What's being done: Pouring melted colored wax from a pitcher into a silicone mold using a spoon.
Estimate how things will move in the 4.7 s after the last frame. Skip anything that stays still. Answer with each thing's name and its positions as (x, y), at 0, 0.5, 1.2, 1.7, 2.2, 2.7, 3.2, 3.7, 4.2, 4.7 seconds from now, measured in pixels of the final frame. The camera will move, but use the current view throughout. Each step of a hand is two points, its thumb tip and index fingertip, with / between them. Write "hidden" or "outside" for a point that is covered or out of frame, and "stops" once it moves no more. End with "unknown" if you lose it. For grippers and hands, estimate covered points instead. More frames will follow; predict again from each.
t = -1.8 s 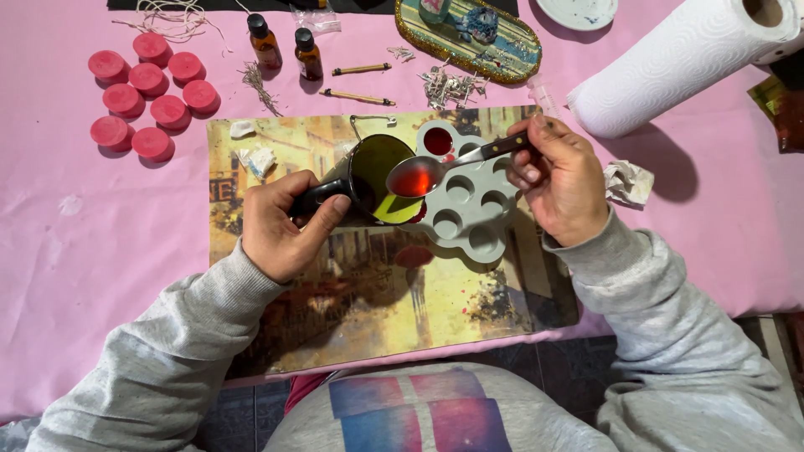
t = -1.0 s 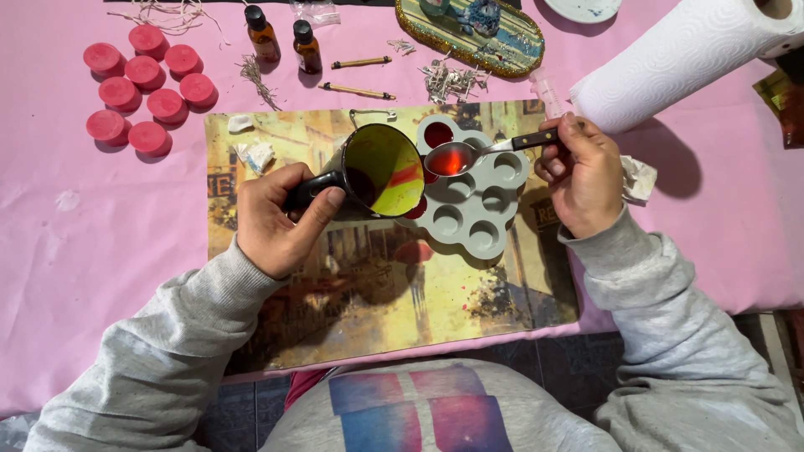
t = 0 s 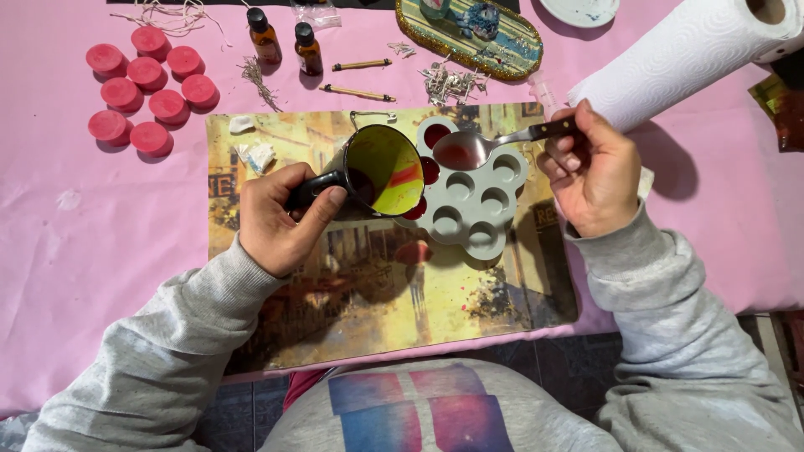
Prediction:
metal spoon with dark handle: (506, 138) (402, 163) (415, 168) (452, 154) (488, 148) (508, 120) (509, 115) (515, 114) (424, 160) (410, 172)
right hand: (589, 103)/(564, 116) (434, 148)/(426, 143) (478, 119)/(457, 137) (522, 106)/(501, 118) (567, 104)/(543, 119) (585, 89)/(564, 103) (583, 82)/(563, 96) (588, 88)/(565, 103) (483, 118)/(465, 129) (464, 124)/(448, 141)

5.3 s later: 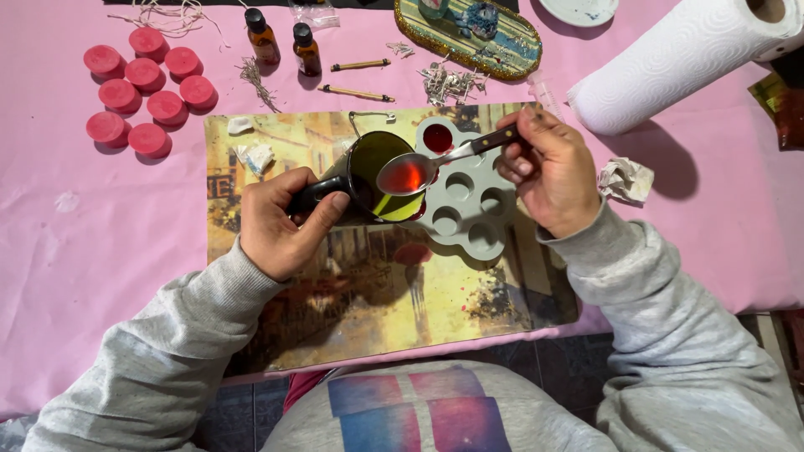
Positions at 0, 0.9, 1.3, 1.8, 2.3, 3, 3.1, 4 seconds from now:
metal spoon with dark handle: (455, 153) (479, 181) (476, 194) (499, 145) (506, 136) (498, 141) (497, 141) (489, 166)
right hand: (526, 108)/(505, 121) (546, 149)/(527, 157) (545, 174)/(523, 179) (576, 132)/(555, 139) (581, 132)/(562, 133) (569, 132)/(553, 135) (566, 131)/(550, 136) (563, 147)/(544, 153)

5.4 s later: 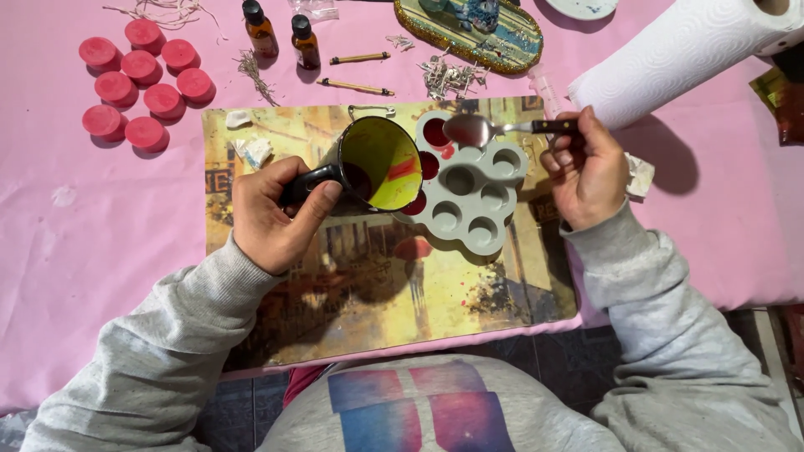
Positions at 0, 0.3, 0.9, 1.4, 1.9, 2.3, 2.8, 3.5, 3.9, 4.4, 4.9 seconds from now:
metal spoon with dark handle: (518, 127) (515, 118) (476, 130) (419, 158) (421, 154) (458, 139) (505, 115) (503, 113) (495, 125) (518, 108) (449, 140)
right hand: (592, 106)/(567, 118) (594, 96)/(569, 107) (572, 83)/(535, 102) (482, 111)/(462, 127) (489, 108)/(467, 122) (537, 95)/(511, 110) (585, 84)/(561, 99) (577, 92)/(555, 102) (561, 116)/(545, 117) (602, 84)/(573, 99) (534, 97)/(513, 113)

